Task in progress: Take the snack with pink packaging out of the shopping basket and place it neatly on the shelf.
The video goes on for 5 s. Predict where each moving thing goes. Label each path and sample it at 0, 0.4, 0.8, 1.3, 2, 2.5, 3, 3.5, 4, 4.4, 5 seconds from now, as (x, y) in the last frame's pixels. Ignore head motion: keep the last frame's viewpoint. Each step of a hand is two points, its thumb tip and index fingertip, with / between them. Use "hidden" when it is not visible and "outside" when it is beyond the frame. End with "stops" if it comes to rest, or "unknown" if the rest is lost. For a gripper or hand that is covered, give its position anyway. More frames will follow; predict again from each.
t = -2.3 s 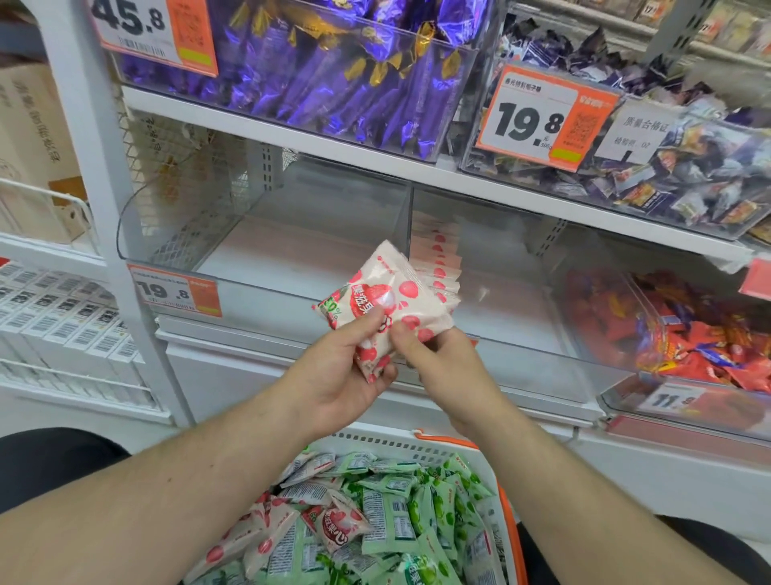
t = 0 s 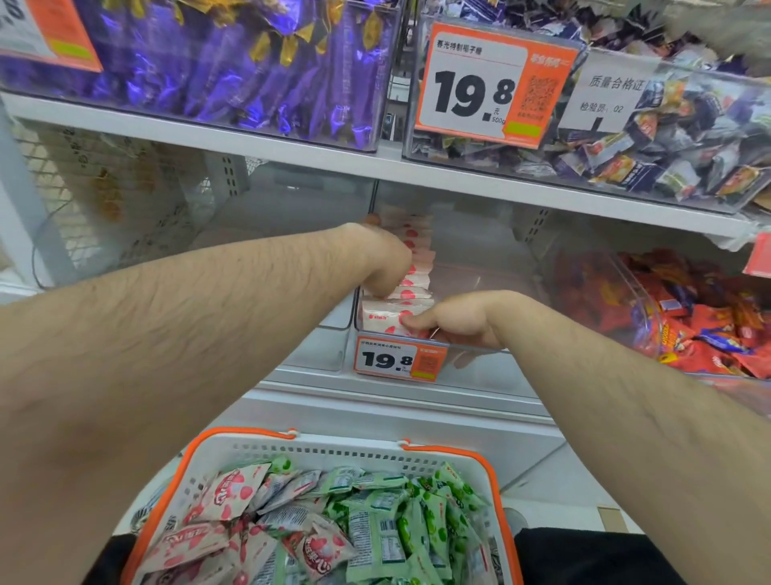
bunch of pink snack packets: (319, 549) (319, 549) (298, 560) (262, 468) (215, 425) (254, 430) (200, 405) (224, 440) (266, 416) (326, 385) (475, 300)
left hand: (375, 288)/(369, 289) (345, 380)/(356, 359) (253, 470)/(259, 444) (280, 485)/(275, 440) (224, 426)/(217, 401) (281, 404)/(278, 406) (191, 433)/(191, 387) (197, 476)/(223, 434) (248, 463)/(288, 400) (339, 409)/(364, 356) (487, 307)/(467, 238)
right hand: (397, 321)/(408, 354) (348, 369)/(352, 374) (296, 567)/(314, 546) (266, 490)/(256, 458) (316, 458)/(303, 445) (292, 392)/(280, 404) (225, 485)/(250, 506) (269, 432)/(266, 430) (287, 414)/(295, 383) (314, 422)/(344, 350) (453, 335)/(448, 294)

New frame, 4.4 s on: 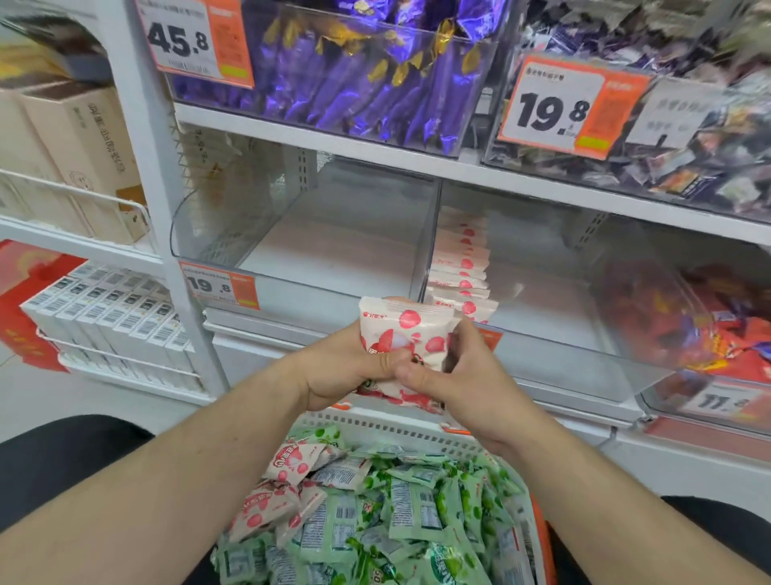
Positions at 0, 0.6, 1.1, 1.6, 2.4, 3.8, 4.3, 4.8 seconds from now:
bunch of pink snack packets: (406, 347) (544, 287) (522, 256) (510, 251) stops
bunch of pink snack packets: (265, 507) hidden hidden hidden hidden (261, 519) (269, 501) (358, 444)
left hand: (427, 359)/(436, 328) (547, 295)/(531, 236) (451, 239)/(440, 199) (450, 240)/(443, 209) (453, 241)/(442, 214) (337, 406)/(333, 391) (333, 424)/(321, 418) (354, 454)/(360, 426)
right hand: (394, 377)/(417, 323) (513, 319)/(511, 282) (502, 268)/(510, 253) (503, 244)/(507, 249) (494, 264)/(500, 269) (270, 516)/(296, 503) (254, 516)/(267, 533) (376, 431)/(367, 433)

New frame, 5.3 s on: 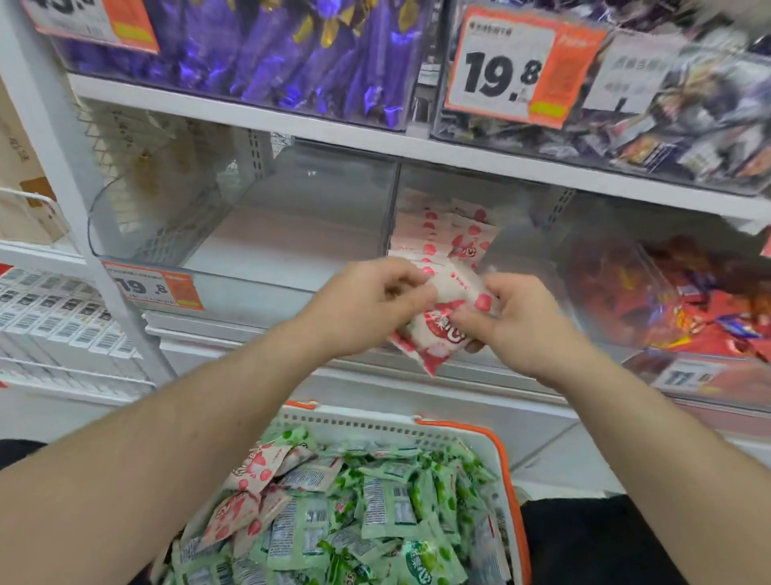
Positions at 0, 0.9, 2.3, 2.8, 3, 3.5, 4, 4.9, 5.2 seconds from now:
bunch of pink snack packets: (441, 311) (426, 265) (430, 286) (425, 291) stops
bunch of pink snack packets: (257, 468) (257, 468) (257, 468) (257, 468) (257, 468) (246, 467) (346, 485) (366, 375) (330, 385)
left hand: (434, 291)/(431, 298) (410, 261)/(404, 266) (406, 288)/(394, 285) (374, 352)/(377, 340) (273, 458)/(278, 431) (269, 425)/(259, 417) (326, 490)/(329, 425) (300, 331)/(336, 364) (326, 408)/(331, 389)
right hand: (451, 315)/(454, 315) (415, 307)/(428, 310) (414, 310)/(425, 341) (378, 339)/(402, 358) (290, 460)/(310, 471) (228, 491)/(264, 480) (318, 475)/(308, 440) (405, 354)/(403, 358) (327, 353)/(333, 356)

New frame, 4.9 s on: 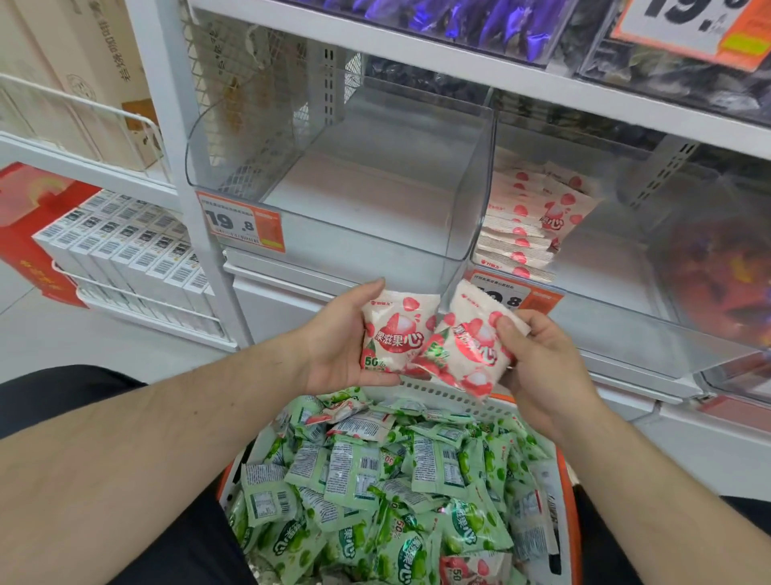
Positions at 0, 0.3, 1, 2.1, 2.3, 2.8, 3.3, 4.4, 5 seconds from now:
bunch of pink snack packets: (436, 338) (398, 343) (330, 325) (451, 304) (525, 281) (586, 237) (564, 216) (571, 226) (571, 226)
bunch of pink snack packets: (355, 420) (355, 420) (355, 420) (355, 420) (355, 420) (355, 420) (355, 420) (355, 420) (353, 403)
left hand: (385, 284)/(417, 322) (407, 364)/(408, 346) (322, 341)/(319, 321) (450, 327)/(468, 282) (532, 279)/(529, 218) (531, 193)/(503, 171) (530, 194)/(506, 170) (372, 367)/(371, 346) (366, 356)/(374, 346)
right hand: (491, 320)/(492, 324) (411, 310)/(418, 313) (307, 397)/(313, 411) (437, 325)/(458, 286) (501, 305)/(503, 261) (566, 253)/(572, 240) (529, 241)/(538, 231) (395, 415)/(374, 396) (387, 396)/(360, 391)

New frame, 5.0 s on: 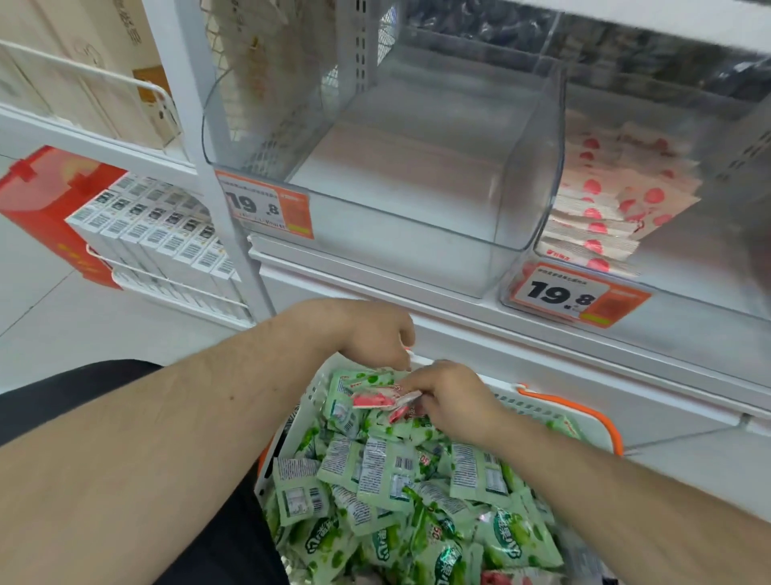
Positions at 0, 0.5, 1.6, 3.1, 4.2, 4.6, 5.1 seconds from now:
bunch of pink snack packets: (388, 402) (489, 411) (528, 338) (517, 464) (524, 440) (604, 371) (740, 217)
left hand: (403, 356)/(412, 343) (477, 434)/(524, 378) (498, 324)/(505, 291) (518, 490)/(530, 450) (552, 476)/(578, 434) (671, 358)/(650, 321) (659, 154)/(595, 123)
right hand: (425, 396)/(396, 389) (526, 373)/(503, 387) (541, 306)/(534, 302) outside (566, 351)/(573, 371) (667, 369)/(592, 328) (758, 198)/(706, 208)

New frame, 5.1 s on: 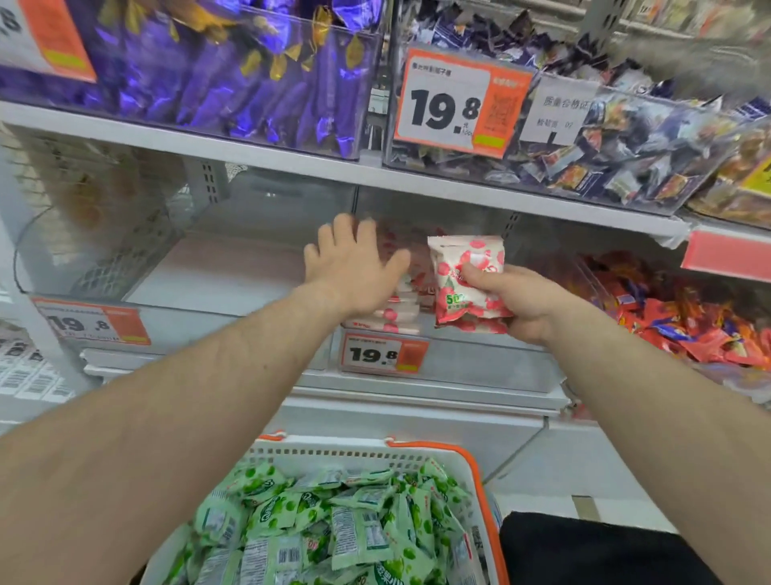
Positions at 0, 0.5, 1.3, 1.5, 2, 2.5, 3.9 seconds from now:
bunch of pink snack packets: (467, 281) (443, 295) (440, 292) stops
bunch of pink snack packets: hidden hidden hidden hidden outside outside (386, 449)
left hand: (402, 249)/(368, 229) (391, 258)/(365, 239) (389, 266)/(368, 249) (404, 299)/(391, 266) outside/(378, 584) outside/(399, 568) (377, 439)/(385, 447)
right hand: (458, 272)/(450, 277) (422, 302)/(428, 290) (423, 332)/(429, 319) (444, 310)/(465, 303) outside (402, 550)/(402, 557) (399, 427)/(410, 427)

